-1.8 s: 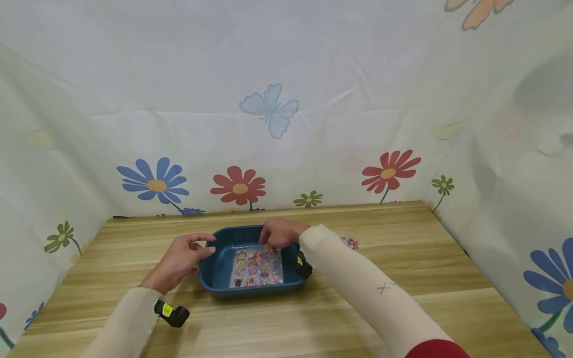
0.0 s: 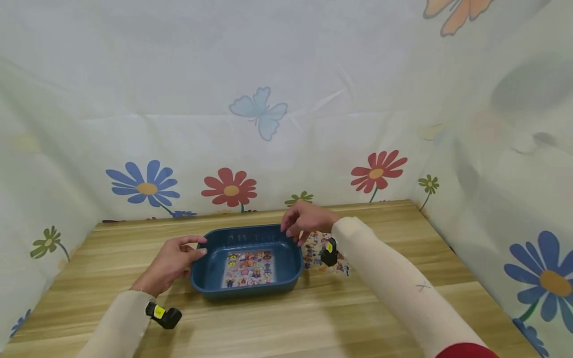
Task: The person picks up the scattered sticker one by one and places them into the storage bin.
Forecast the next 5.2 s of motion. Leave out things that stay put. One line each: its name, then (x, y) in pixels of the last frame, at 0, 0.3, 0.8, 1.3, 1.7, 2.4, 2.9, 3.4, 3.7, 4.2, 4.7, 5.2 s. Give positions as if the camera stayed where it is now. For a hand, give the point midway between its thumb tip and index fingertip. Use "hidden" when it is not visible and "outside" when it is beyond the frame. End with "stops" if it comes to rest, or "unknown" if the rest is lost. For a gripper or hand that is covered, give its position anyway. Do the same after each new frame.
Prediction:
clear sticker sheet filled with cartoon characters: (324, 252) (324, 252) (324, 252) (324, 252) (325, 252) (330, 254) (327, 254) (327, 251) (329, 250) (331, 247) (333, 243) (330, 240)
right hand: (279, 231) (286, 231) (318, 233) (332, 237) (329, 239) (331, 238) (331, 233) (334, 230) (335, 228) (337, 225) (337, 220) (333, 216)

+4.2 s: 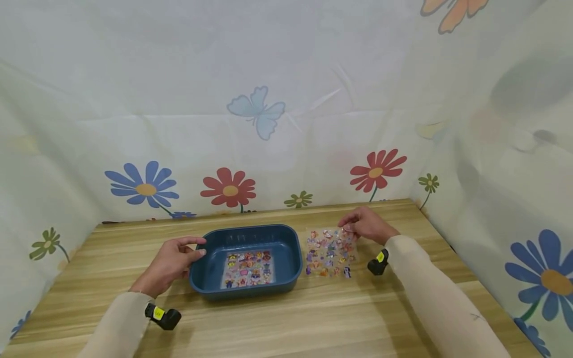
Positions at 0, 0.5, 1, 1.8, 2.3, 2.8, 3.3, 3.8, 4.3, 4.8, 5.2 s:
clear sticker sheet filled with cartoon characters: (330, 247) (332, 243) (329, 240) (310, 243) (295, 246) (282, 247) (265, 254) (252, 259) (247, 262) (247, 266) (247, 266)
right hand: (336, 225) (336, 219) (332, 216) (315, 218) (303, 221) (289, 224) (275, 228) (263, 233) (256, 235) (256, 241) (257, 241)

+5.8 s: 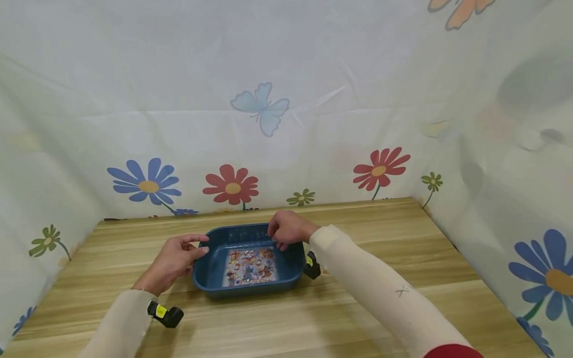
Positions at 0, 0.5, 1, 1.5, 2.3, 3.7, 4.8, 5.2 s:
right hand: (266, 235) (270, 230) (281, 229) (296, 227) (326, 233) (337, 237) (334, 227) (337, 222)

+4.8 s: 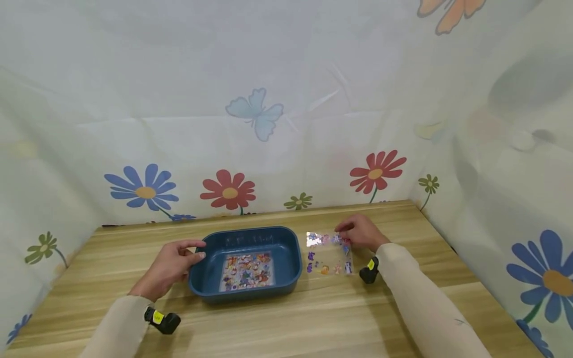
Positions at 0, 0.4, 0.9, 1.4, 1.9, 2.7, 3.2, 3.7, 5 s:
clear sticker sheet with pony stickers around the edges: (329, 254) (330, 248) (331, 242) (321, 242) (306, 246) (280, 250) (264, 252) (250, 261) (246, 269)
right hand: (331, 230) (334, 226) (335, 221) (325, 221) (311, 223) (289, 225) (273, 229) (262, 234) (252, 243)

